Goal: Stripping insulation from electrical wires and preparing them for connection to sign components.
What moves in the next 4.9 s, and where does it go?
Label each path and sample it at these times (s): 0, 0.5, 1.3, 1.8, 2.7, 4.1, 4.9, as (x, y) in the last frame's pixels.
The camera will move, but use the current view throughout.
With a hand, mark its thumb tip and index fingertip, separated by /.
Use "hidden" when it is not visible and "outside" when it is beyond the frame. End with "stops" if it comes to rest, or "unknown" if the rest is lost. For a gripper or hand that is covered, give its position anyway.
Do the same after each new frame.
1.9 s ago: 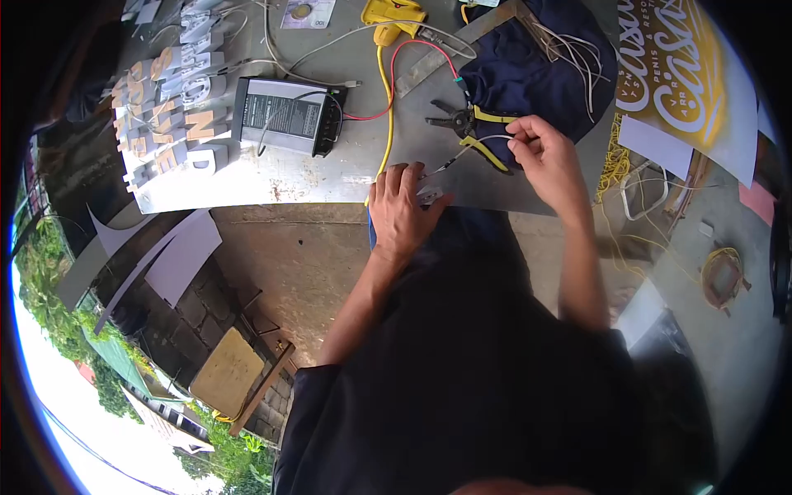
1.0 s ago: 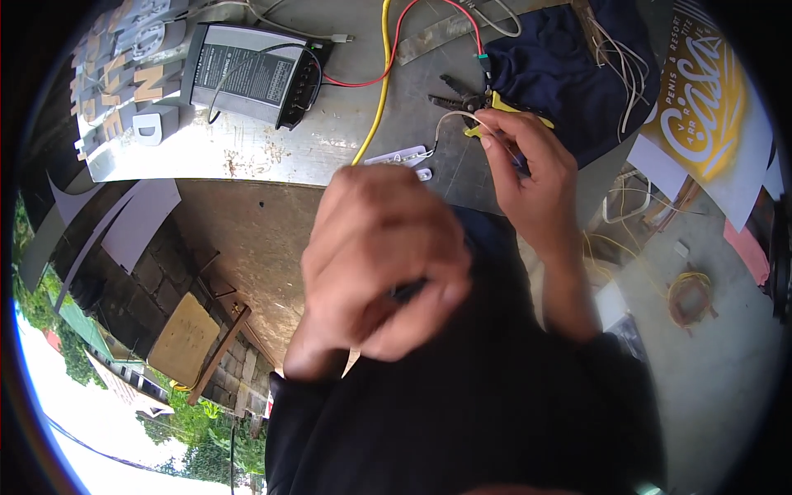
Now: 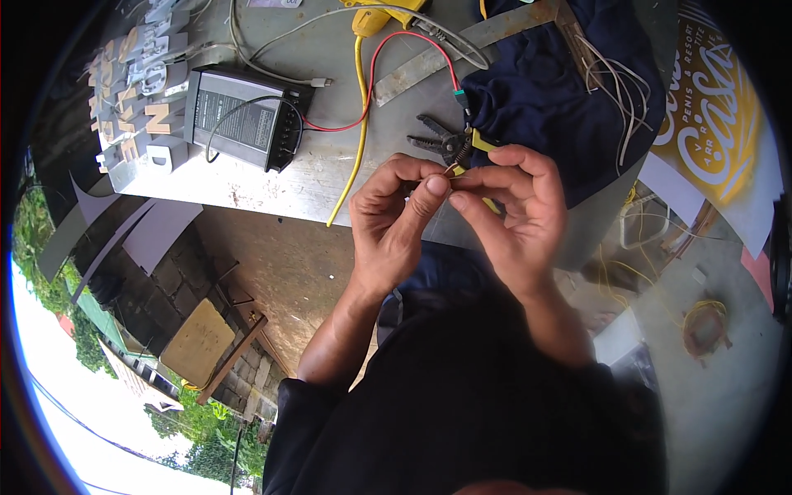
white LED letter N with lead wire: hidden hidden hidden hidden (388, 219) hidden (380, 202)
red power lead with barrel plug: (384, 40) (384, 40) (384, 40) (384, 40) (372, 48) (359, 79) (372, 70)
left hand: (446, 182)/(447, 176) (420, 190)/(426, 184) (416, 194)/(425, 192) (417, 197)/(419, 188) (384, 180)/(388, 174) (397, 189)/(393, 180) (402, 191)/(395, 174)
right hand: (455, 194)/(493, 150) (441, 190)/(446, 176) (435, 190)/(441, 155) (431, 192)/(436, 185) (462, 105)/(472, 91) (445, 138)/(431, 123) (429, 160)/(435, 140)

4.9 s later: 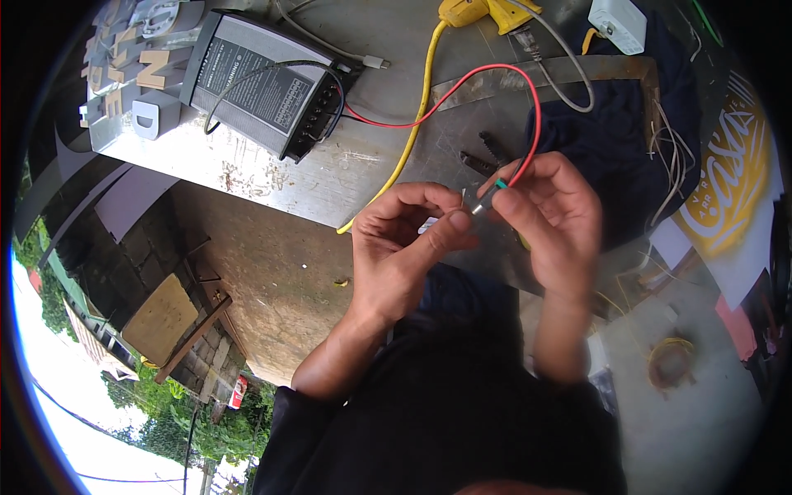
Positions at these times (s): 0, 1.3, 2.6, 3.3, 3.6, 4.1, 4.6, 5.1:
white LED letter N with lead wire: (428, 226) hidden hidden (476, 231) (474, 230) (459, 238) (375, 284) (401, 319)
red power lead with barrel plug: (473, 72) (466, 74) (467, 76) (482, 74) (487, 73) (480, 52) stops
left hand: (457, 220)/(452, 198) (445, 218)/(453, 203) (442, 221)/(452, 208) (425, 212)/(440, 199) (422, 209)/(436, 195) (423, 191)/(415, 160) (474, 199)/(445, 170) (593, 331)/(586, 283)
right hand: (498, 193)/(506, 171) (487, 189)/(491, 174) (483, 182)/(487, 170) (472, 173)/(472, 164) (472, 171)/(471, 162) (503, 143)/(501, 141) (491, 236)/(506, 187) (455, 262)/(467, 216)

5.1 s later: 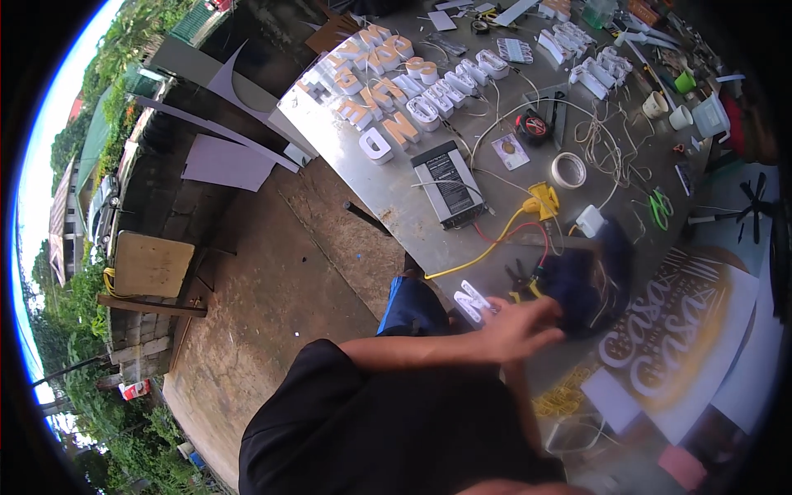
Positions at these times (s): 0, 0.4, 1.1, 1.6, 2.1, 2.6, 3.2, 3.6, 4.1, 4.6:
white LED letter N with lead wire: (474, 301) (433, 222) (405, 136) (411, 139) (406, 140) (399, 131) stops
left hand: (554, 329)/(551, 310) (439, 235)/(424, 184) (133, 173)/(139, 168) (149, 179)/(164, 161) (135, 184)/(143, 181) (172, 219)/(182, 189) (445, 451)/(479, 462) outside (500, 297)/(496, 287) (480, 310)/(476, 302)
right hand: (490, 307)/(503, 287) (475, 246)/(478, 237) (421, 143)/(424, 143) (417, 149)/(434, 150) (414, 154)/(430, 163) (401, 224)/(407, 226) (497, 301)/(497, 297) (569, 322)/(567, 318) (590, 298)/(593, 301) (598, 299)/(595, 301)

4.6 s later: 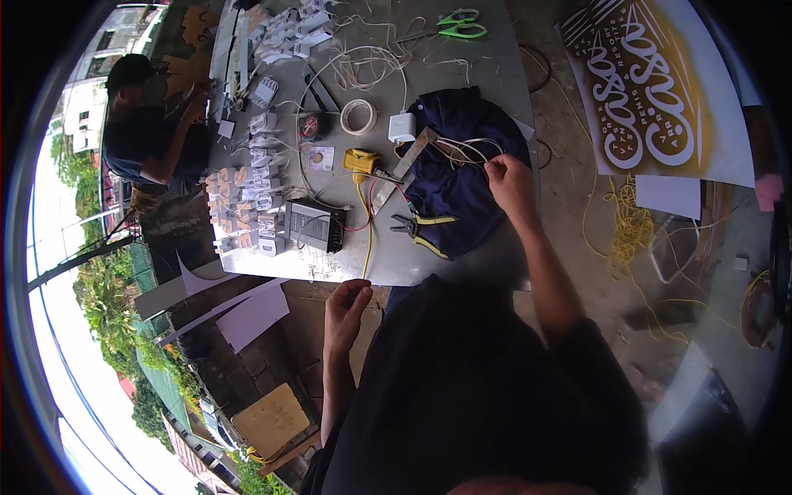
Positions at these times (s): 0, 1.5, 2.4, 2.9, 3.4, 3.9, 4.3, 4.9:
short piece of pale insulated wire: (473, 150) hidden (287, 308) hidden hidden hidden hidden hidden
left hand: (369, 290)/(369, 284) (299, 286)/(303, 277) (282, 309)/(278, 302) (282, 314)/(277, 310) (286, 314)/(285, 310) (280, 310)/(272, 307) (281, 309)/(273, 305) (305, 296)/(306, 292)
right hand: (490, 161)/(492, 163) (331, 278)/(327, 273) (295, 296)/(279, 298) (296, 307)/(282, 307) (291, 310)/(279, 310) (283, 307)/(268, 307) (286, 307)/(271, 306) (306, 296)/(294, 295)

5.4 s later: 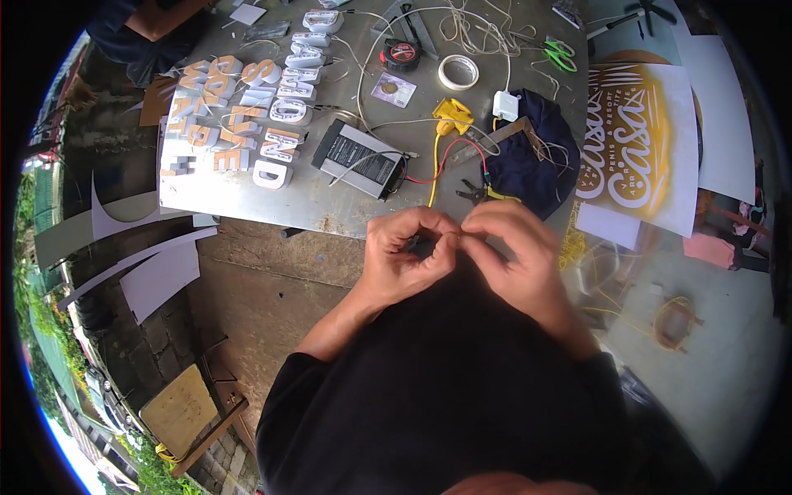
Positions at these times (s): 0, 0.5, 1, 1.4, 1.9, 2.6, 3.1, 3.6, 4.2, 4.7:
left hand: (452, 241)/(450, 237) (454, 236)/(454, 231) (453, 229)/(453, 225) (453, 227)/(455, 229) (457, 238)/(467, 239) (447, 246)/(466, 234) (473, 274)/(480, 269) (508, 310)/(519, 301) (541, 316)/(550, 311) (574, 295)/(587, 296)
right hand: (468, 237)/(471, 227) (474, 238)/(479, 232) (472, 235)/(476, 225) (471, 242)/(466, 237) (477, 247)/(470, 241) (468, 243)/(473, 237) (485, 258)/(481, 261) (512, 293)/(509, 296) (551, 311)/(552, 308) (575, 291)/(582, 294)

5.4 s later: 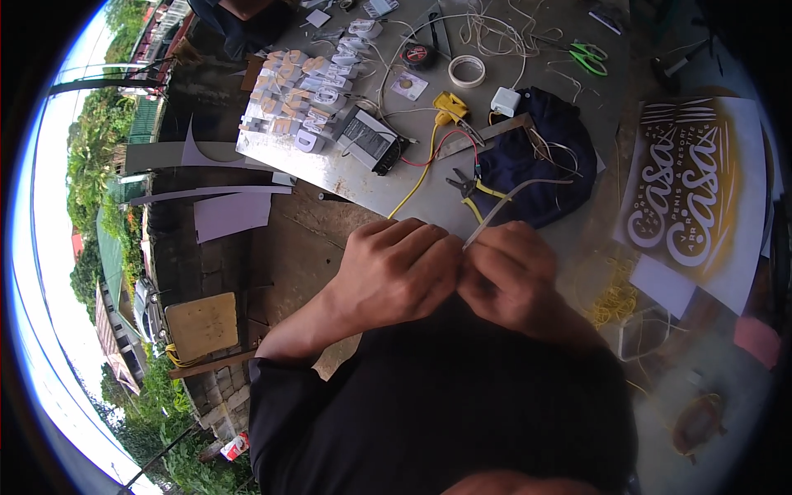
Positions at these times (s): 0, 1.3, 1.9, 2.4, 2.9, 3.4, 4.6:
short piece of pale insulated wire: (497, 207) (477, 235) (461, 253) (450, 241) (461, 247) (450, 252) (429, 230)
left hand: (450, 261)/(449, 246) (469, 238)/(474, 238) (473, 223)/(479, 228) (466, 207)/(473, 217) (476, 205)/(482, 215) (476, 209)/(480, 218) (461, 231)/(462, 214)
right hand: (469, 261)/(478, 260) (496, 254)/(495, 242) (498, 223)/(490, 224) (489, 215)/(489, 217) (497, 205)/(494, 208) (486, 216)/(487, 207) (470, 202)/(472, 194)

